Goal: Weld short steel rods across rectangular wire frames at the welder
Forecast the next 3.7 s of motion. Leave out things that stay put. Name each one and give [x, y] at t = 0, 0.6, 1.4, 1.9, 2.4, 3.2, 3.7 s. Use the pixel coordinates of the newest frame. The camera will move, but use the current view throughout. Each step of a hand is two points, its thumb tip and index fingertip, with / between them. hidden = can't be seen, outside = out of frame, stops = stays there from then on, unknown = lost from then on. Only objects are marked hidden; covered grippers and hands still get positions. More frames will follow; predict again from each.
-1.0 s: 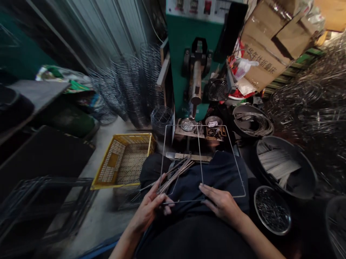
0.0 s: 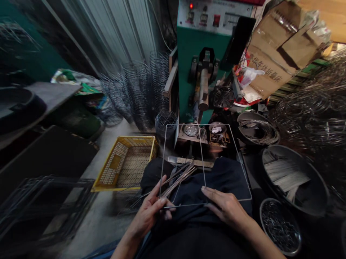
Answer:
rectangular wire frame: [203, 163] [203, 161] [200, 130] [197, 107] [196, 105] [193, 107] [194, 108]
short steel rod: [202, 158] [203, 158] [200, 131] [196, 106] [195, 104] [193, 106] [193, 107]
left hand: [167, 197]/[163, 177] [169, 195]/[164, 176] [173, 154]/[169, 141] [173, 124]/[170, 115] [171, 122]/[168, 114] [170, 123]/[167, 116] [171, 124]/[167, 117]
right hand: [209, 204]/[200, 190] [208, 203]/[201, 186] [202, 159]/[201, 147] [204, 127]/[206, 120] [203, 124]/[204, 117] [222, 122]/[221, 123] [223, 118]/[221, 119]

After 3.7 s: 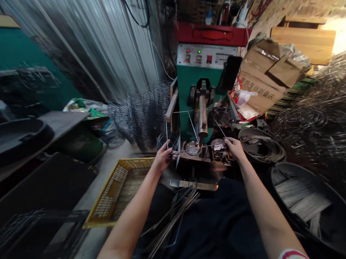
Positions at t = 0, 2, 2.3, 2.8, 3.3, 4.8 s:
rectangular wire frame: [195, 130] [216, 169] [213, 164] [208, 161] [196, 158] [195, 150]
small metal pin: hidden hidden [305, 227] [213, 166] [200, 157] [199, 149]
left hand: [174, 149]/[169, 140] [201, 166]/[201, 165] [200, 164]/[198, 169] [190, 168]/[190, 173] [182, 168]/[184, 172] [182, 163]/[183, 168]
right hand: [224, 139]/[222, 138] outside/[316, 254] [305, 226]/[304, 227] [215, 165]/[213, 168] [201, 156]/[202, 160] [199, 150]/[200, 155]

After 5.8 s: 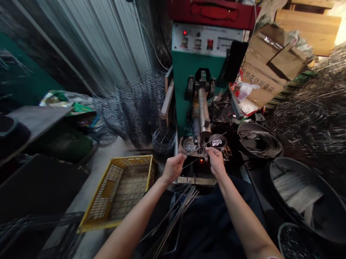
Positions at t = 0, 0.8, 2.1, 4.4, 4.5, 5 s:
rectangular wire frame: [200, 150] [166, 171] [119, 189] hidden hidden hidden
left hand: [185, 157]/[183, 164] [155, 179]/[159, 177] [99, 199]/[103, 198] [128, 215]/[132, 214] [123, 216]/[125, 215] [160, 239]/[159, 231]
right hand: [206, 147]/[207, 154] [196, 213]/[196, 216] [190, 215]/[191, 217] [194, 216]/[195, 214] [194, 216]/[195, 215] [199, 220]/[200, 217]

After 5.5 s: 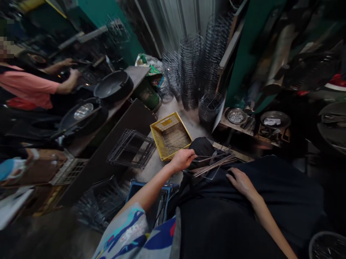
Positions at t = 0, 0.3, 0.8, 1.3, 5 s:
rectangular wire frame: [208, 158] [206, 152] [207, 137] [173, 132] [271, 171]
left hand: [197, 157]/[194, 159] [191, 149]/[188, 152] [194, 142]/[194, 145] [141, 119]/[149, 117] [224, 186]/[224, 162]

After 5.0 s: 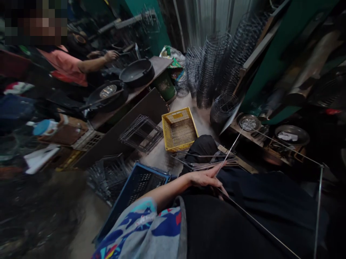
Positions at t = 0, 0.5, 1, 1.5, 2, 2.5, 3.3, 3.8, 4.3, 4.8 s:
rectangular wire frame: [273, 183] [265, 170] [259, 163] [254, 157] [244, 154] [251, 158] [273, 164] [258, 179] [260, 163] [252, 162]
short steel rod: hidden hidden outside outside [323, 186] [330, 185] [313, 178] [298, 167] outside [288, 172]
left hand: [220, 186]/[226, 164] [214, 174]/[216, 154] unknown

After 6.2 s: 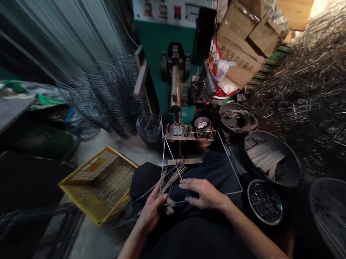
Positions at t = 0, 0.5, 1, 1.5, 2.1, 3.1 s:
rectangular wire frame: [198, 165] [190, 164] [188, 164] [186, 163] [185, 160] [173, 104]
short steel rod: [174, 161] [188, 159] [186, 158] [185, 158] [184, 156] [172, 104]
left hand: [168, 193]/[162, 177] [158, 199]/[152, 182] [154, 206]/[148, 186] [152, 204]/[147, 184] [153, 201]/[147, 183] [149, 127]/[145, 117]
right hand: [190, 199]/[182, 185] [197, 201]/[189, 185] [198, 206]/[188, 190] [196, 203]/[186, 188] [194, 200]/[184, 186] [184, 124]/[185, 115]

